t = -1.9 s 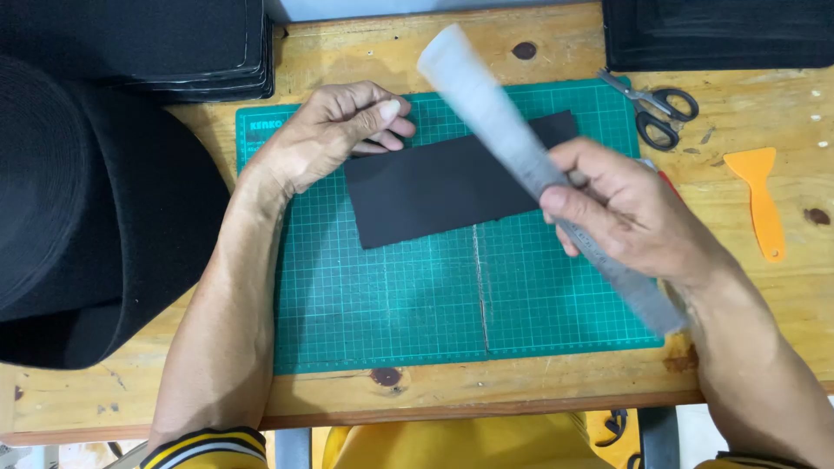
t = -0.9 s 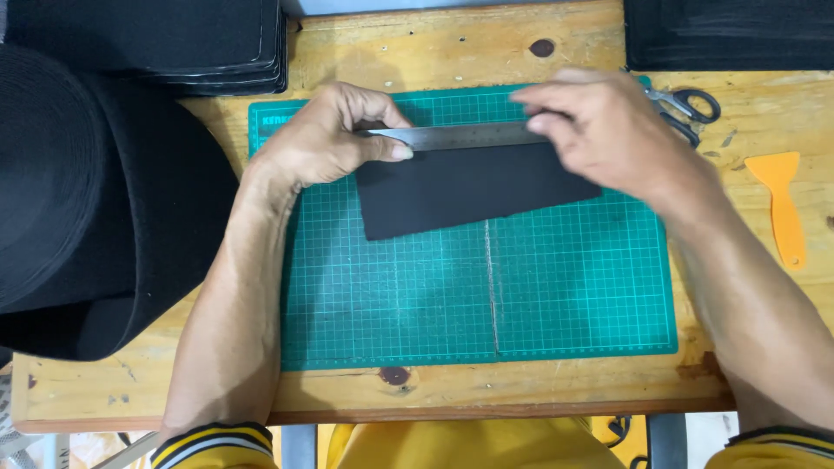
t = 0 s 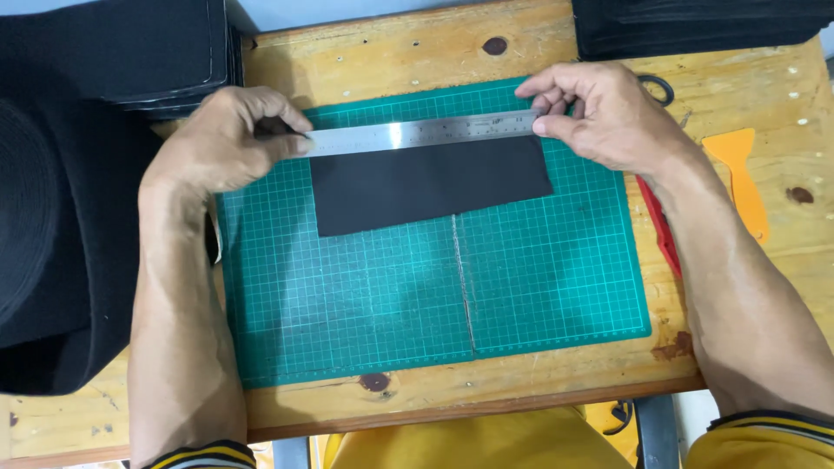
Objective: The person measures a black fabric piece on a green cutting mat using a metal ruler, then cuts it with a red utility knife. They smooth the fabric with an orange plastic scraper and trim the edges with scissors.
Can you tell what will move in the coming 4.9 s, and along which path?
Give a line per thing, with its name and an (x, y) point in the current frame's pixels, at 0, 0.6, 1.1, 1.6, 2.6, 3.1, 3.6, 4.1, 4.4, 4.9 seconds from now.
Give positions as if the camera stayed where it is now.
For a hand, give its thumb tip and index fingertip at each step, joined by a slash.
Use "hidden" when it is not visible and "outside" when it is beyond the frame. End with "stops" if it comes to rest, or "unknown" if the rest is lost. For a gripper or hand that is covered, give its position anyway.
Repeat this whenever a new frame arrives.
metal ruler: (407, 134) (406, 119) (404, 107) (401, 110) stops
left hand: (307, 149)/(312, 139) (312, 133)/(320, 128) (310, 126)/(319, 120) (311, 128)/(319, 122) (311, 128)/(316, 126) (313, 130)/(317, 126) (312, 130)/(316, 125) (312, 129)/(317, 125) (313, 128)/(318, 127) (310, 128)/(314, 121)
right hand: (536, 126)/(515, 95) (538, 122)/(524, 87) (534, 124)/(528, 87) (533, 125)/(528, 86) (526, 123)/(532, 91) (533, 140)/(532, 123) (536, 139)/(542, 116) (535, 138)/(542, 114) stops

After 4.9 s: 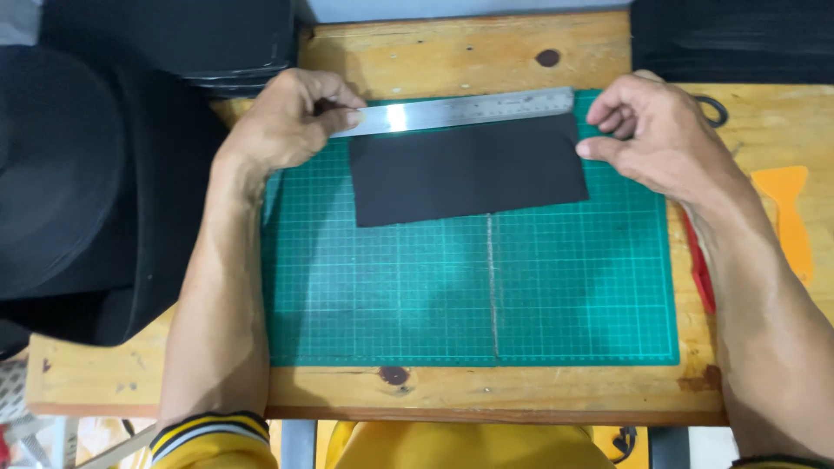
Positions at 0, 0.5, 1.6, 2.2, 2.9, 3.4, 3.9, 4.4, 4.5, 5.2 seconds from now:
metal ruler: (443, 113) (440, 118) (427, 74) (444, 183) (455, 194) (455, 195) (459, 199) (454, 202) stops
left hand: (358, 119)/(362, 113) (354, 119)/(365, 113) (341, 94)/(352, 93) (360, 187)/(368, 195) (371, 196)/(381, 200) (368, 198)/(379, 197) (363, 205)/(376, 201) (364, 210)/(376, 205) stops
right hand: (580, 149)/(591, 124) (582, 149)/(593, 125) (583, 148)/(595, 122) (579, 152)/(597, 124) (578, 152)/(596, 124) (579, 152)/(596, 123) (582, 143)/(603, 114) (585, 145)/(608, 102) stops

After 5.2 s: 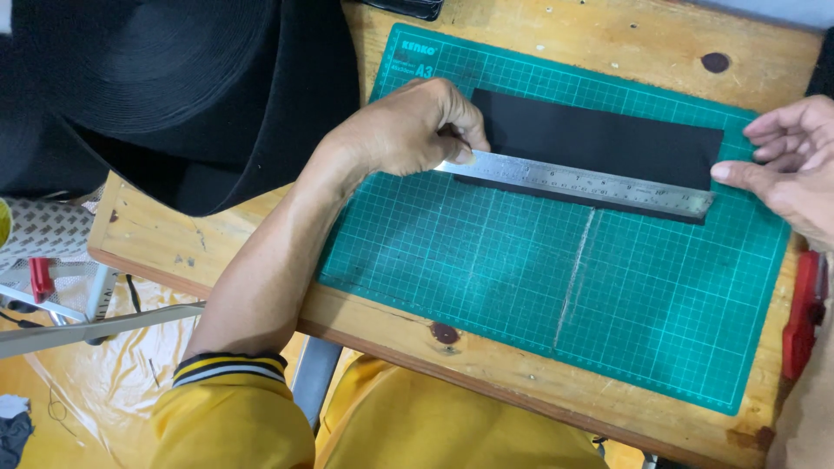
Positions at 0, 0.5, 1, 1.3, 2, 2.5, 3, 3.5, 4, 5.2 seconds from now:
right hand: (712, 165)/(757, 126) (711, 166)/(758, 126) (713, 172)/(752, 137) (723, 171)/(757, 139) (724, 148)/(733, 165) (723, 161)/(725, 176) (716, 152)/(718, 162) (708, 161)/(715, 162) (722, 159)/(728, 157) (729, 156)/(741, 155)

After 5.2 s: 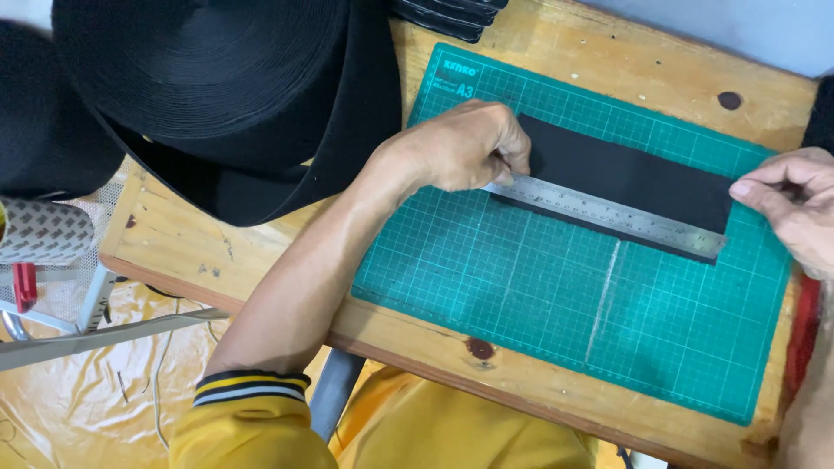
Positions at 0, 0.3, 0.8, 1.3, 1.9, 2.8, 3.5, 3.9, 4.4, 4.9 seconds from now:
metal ruler: (597, 211) (599, 211) (600, 209) (593, 214) (637, 186) (710, 234) (703, 231) (728, 239) stops
left hand: (499, 178)/(517, 185) (500, 176)/(519, 184) (515, 178)/(529, 183) (522, 188)/(533, 191) (578, 198)/(581, 192) (698, 244)/(726, 171) (642, 248)/(678, 204) (707, 269)/(719, 214) (700, 277)/(723, 209) (700, 279)/(726, 205)
right hand: (735, 184)/(745, 183) (733, 181)/(744, 183) (743, 179)/(744, 186) (747, 191)/(749, 201) (795, 164)/(770, 145) (781, 224)/(787, 190) (635, 340)/(669, 314) (633, 341)/(679, 319) (666, 347)/(685, 329) (676, 352)/(694, 331)

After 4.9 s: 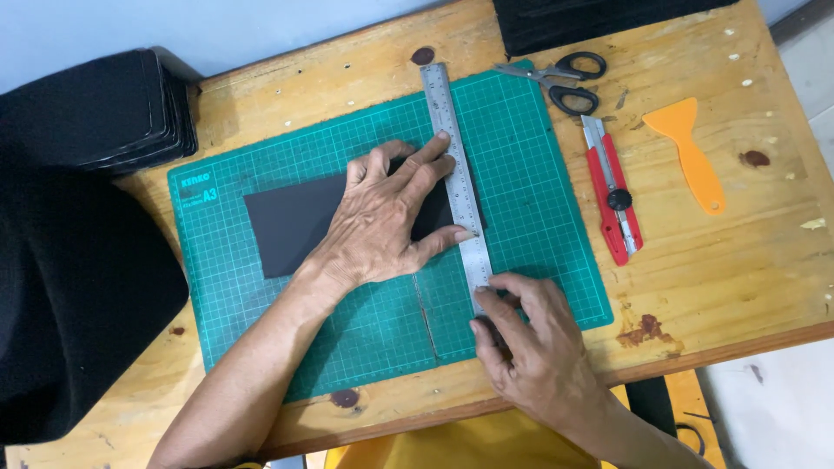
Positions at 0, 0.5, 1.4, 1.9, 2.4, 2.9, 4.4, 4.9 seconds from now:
red utility knife: (611, 190) (611, 190) (611, 190) (611, 190) (611, 190) (606, 185) (505, 187) (484, 192)
right hand: (474, 320)/(477, 293) (475, 320)/(478, 293) (474, 318)/(478, 294) (474, 319)/(478, 295) (476, 319)/(479, 294) (580, 223)/(614, 182) (502, 206)/(509, 140) (477, 215)/(487, 150)

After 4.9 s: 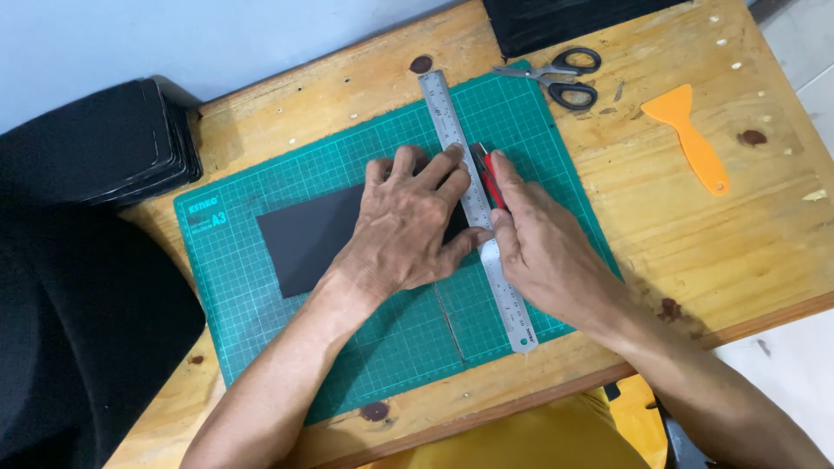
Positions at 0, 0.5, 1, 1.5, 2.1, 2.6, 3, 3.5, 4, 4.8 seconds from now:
red utility knife: (498, 193) (489, 193) (498, 221) (516, 264) (529, 288) (495, 201) (490, 200) (485, 201) (517, 280) (603, 196)
right hand: (491, 216)/(495, 152) (485, 225)/(487, 151) (493, 250)/(491, 180) (509, 294)/(508, 219) (529, 311)/(519, 241) (494, 218)/(496, 156) (489, 214)/(489, 154) (497, 222)/(479, 156) (520, 311)/(507, 236) (590, 225)/(595, 164)

